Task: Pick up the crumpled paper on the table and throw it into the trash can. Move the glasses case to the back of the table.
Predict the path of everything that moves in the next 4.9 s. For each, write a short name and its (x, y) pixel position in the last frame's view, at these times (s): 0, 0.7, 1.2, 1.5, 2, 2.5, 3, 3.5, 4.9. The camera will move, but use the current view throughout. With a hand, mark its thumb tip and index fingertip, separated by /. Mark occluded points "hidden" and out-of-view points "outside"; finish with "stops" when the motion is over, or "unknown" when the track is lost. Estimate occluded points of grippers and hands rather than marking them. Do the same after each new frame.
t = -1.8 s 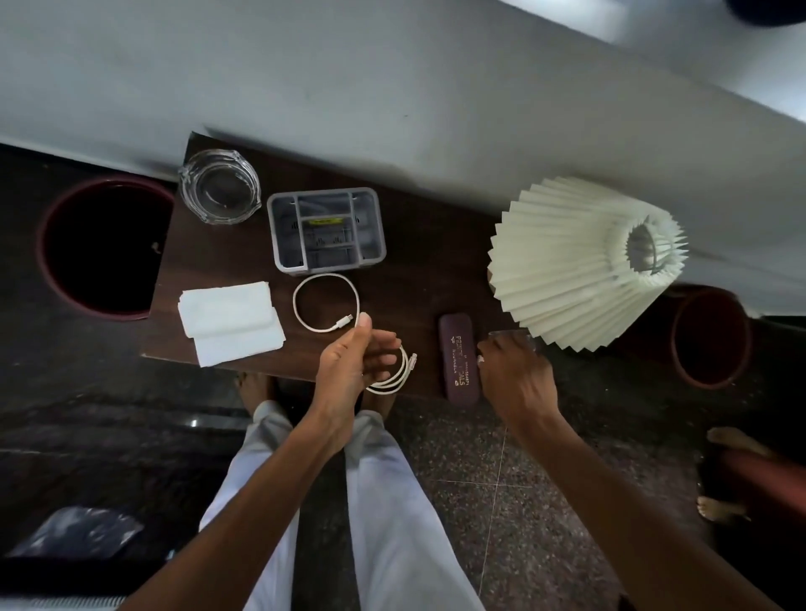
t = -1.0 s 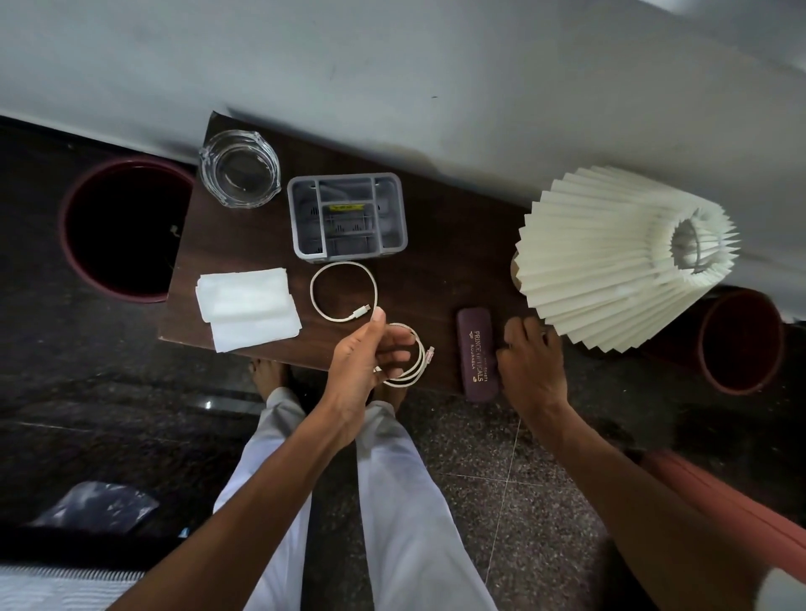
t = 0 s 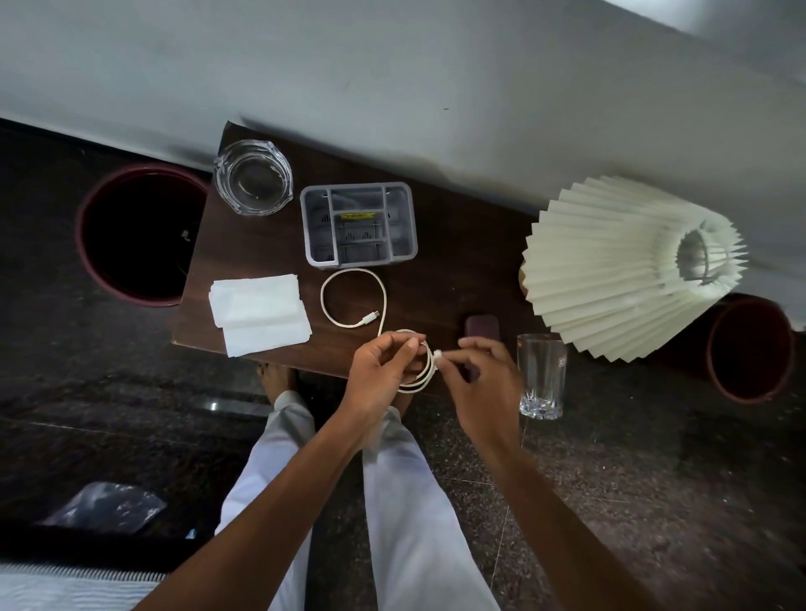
small crumpled white paper scrap: (437, 355) (289, 312) (159, 270) (137, 248) hidden hidden hidden hidden hidden
maroon glasses case: (481, 335) (481, 335) (481, 335) (481, 335) (481, 335) (481, 335) (481, 335) (481, 335) (452, 308)
left hand: (414, 341)/(425, 339) (291, 316)/(288, 307) (148, 282)/(158, 266) (102, 262)/(111, 247) (77, 259)/(87, 245) (133, 272)/(140, 256) (303, 311)/(317, 302) (354, 326)/(369, 317) (427, 300)/(427, 300)
right hand: (440, 359)/(442, 356) (291, 322)/(289, 300) (163, 268)/(157, 271) (149, 244)/(134, 251) (144, 248)/(138, 236) (190, 280)/(173, 278) (368, 342)/(354, 334) (432, 361)/(432, 346) (448, 325)/(474, 284)

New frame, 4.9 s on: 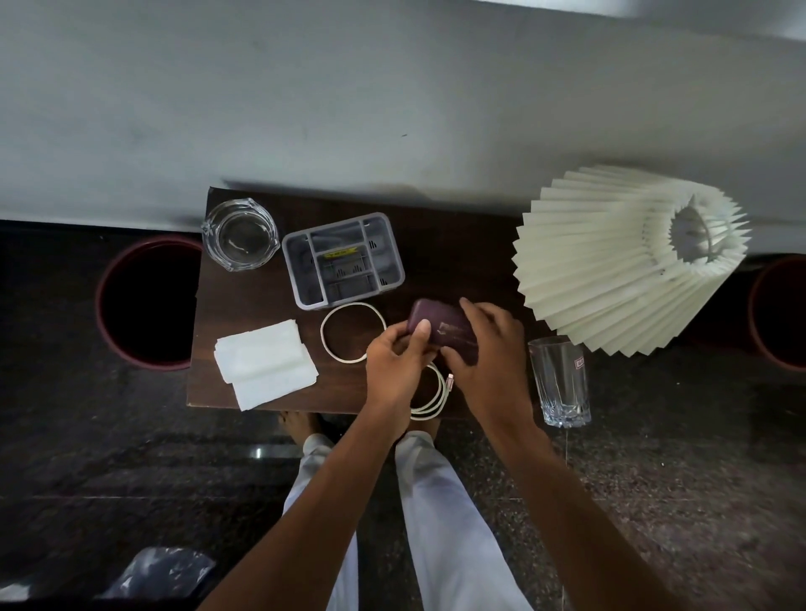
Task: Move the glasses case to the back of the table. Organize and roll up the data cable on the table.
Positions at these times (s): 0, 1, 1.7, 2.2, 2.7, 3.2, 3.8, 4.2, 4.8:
maroon glasses case: (448, 328) (467, 241) (465, 230) (469, 236) stops
white data cable: (378, 346) (378, 346) (378, 346) (378, 346) (373, 370) (374, 433) hidden hidden hidden
left hand: (422, 324)/(424, 323) (435, 245)/(436, 251) (440, 247)/(440, 255) (339, 336)/(348, 328) (284, 418)/(298, 407) (324, 477)/(354, 461) unknown
right hand: (447, 346)/(466, 299) (448, 294)/(480, 246) (450, 292)/(476, 238) (391, 358)/(391, 334) (381, 388)/(382, 369) (363, 501)/(356, 492) unknown

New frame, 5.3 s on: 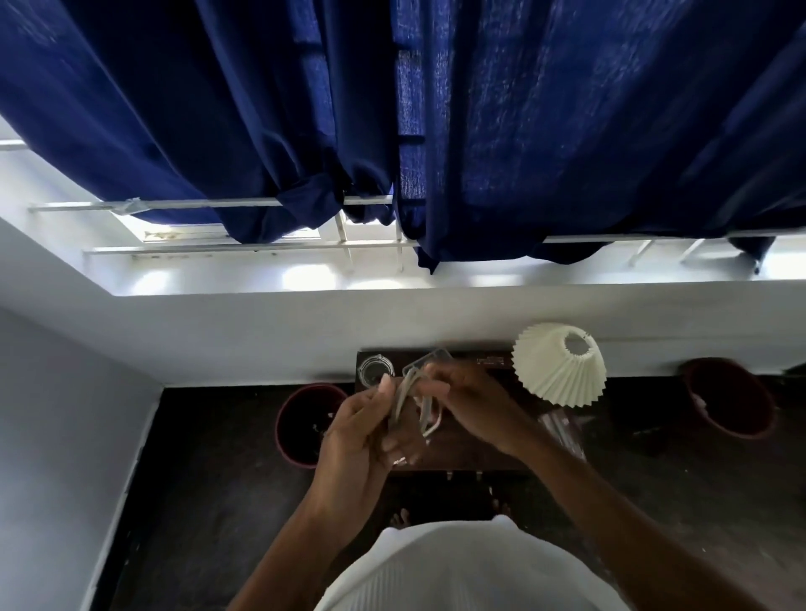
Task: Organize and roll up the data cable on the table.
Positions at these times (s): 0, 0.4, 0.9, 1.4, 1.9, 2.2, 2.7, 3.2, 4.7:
white data cable: (413, 401) (416, 367) (443, 350) (483, 349) (500, 372) (473, 347) (461, 378) (481, 351) (472, 357)
left hand: (394, 382)/(443, 390) (427, 362)/(435, 365) (446, 359)/(452, 352) (481, 322)/(508, 364) (478, 363)/(493, 404) (473, 333)/(494, 373) (446, 342)/(475, 347) (476, 336)/(504, 345) (496, 356)/(476, 376)
right hand: (412, 377)/(419, 400) (428, 450)/(434, 440) (467, 433)/(475, 429) (472, 356)/(491, 382) (510, 333)/(517, 326) (467, 368)/(472, 386) (484, 409)/(476, 399) (494, 366)/(492, 347) (478, 383)/(476, 371)

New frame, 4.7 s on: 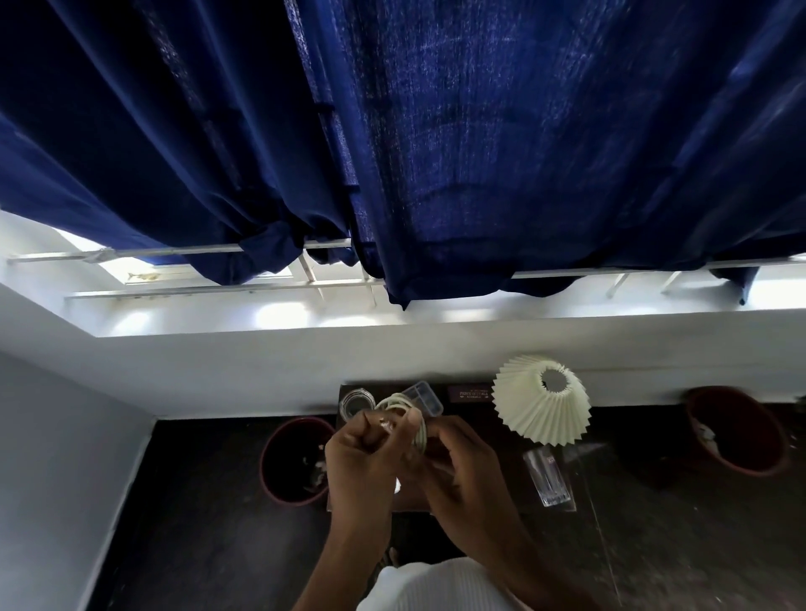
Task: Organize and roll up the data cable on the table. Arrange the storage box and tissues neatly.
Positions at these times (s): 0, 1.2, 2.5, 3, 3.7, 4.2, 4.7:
white data cable: (403, 416) (452, 463) (481, 428) stops
left hand: (422, 416)/(406, 436) (434, 440)/(443, 437) (463, 425)/(466, 416) (382, 424)/(380, 421) (379, 384)/(388, 393) (363, 414)/(371, 414) (359, 470)/(355, 465)
right hand: (406, 445)/(407, 430) (460, 455)/(455, 460) (484, 425)/(489, 437) (440, 403)/(443, 391) (426, 406)/(430, 394) (418, 416)/(421, 407) (386, 475)/(394, 463)

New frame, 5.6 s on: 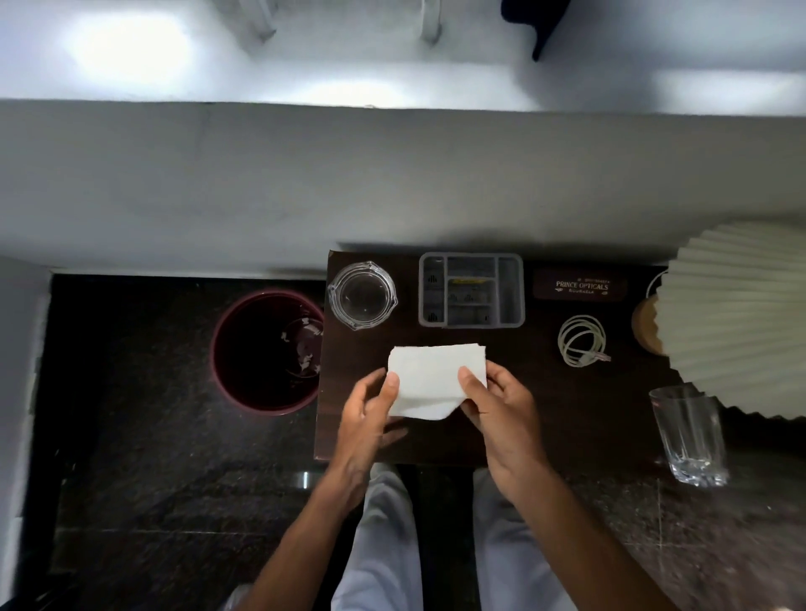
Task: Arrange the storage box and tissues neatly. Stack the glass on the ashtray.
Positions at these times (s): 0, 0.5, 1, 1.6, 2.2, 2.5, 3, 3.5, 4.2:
stack of white tissues: (436, 379) (504, 336) (548, 273) (532, 295) (526, 280) (526, 288) (514, 282) (516, 289) (516, 289)
left hand: (396, 375)/(393, 372) (479, 331)/(475, 320) (524, 294)/(519, 268) (521, 289)/(524, 279) (511, 278)/(527, 276) (510, 287)/(538, 290) (494, 293)/(526, 299) (540, 373)/(547, 361) (643, 419)/(633, 410)
right hand: (462, 370)/(467, 357) (517, 331)/(515, 325) (565, 274)/(574, 259) (526, 306)/(527, 294) (513, 290)/(521, 275) (526, 298)/(524, 285) (511, 309)/(523, 282) (617, 415)/(621, 388) (664, 437)/(716, 411)

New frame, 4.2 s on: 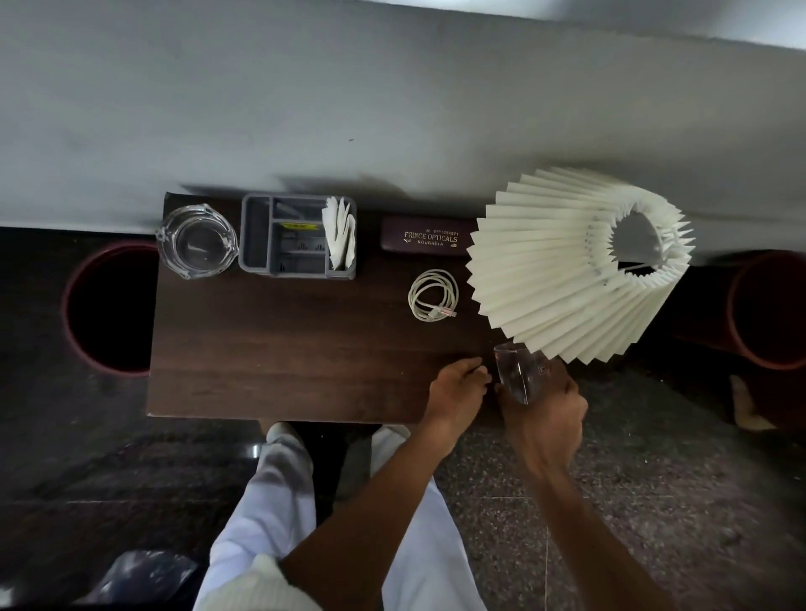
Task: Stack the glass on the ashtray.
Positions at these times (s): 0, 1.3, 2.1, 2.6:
clear drinking glass: (523, 375) (137, 245) (167, 221) (161, 230)
left hand: (482, 371)/(481, 364) (91, 252)/(117, 242) (120, 208)/(145, 211) (120, 216)/(133, 215)
right hand: (497, 387)/(546, 362) (104, 288)/(148, 220) (147, 245)/(187, 195) (145, 256)/(184, 206)

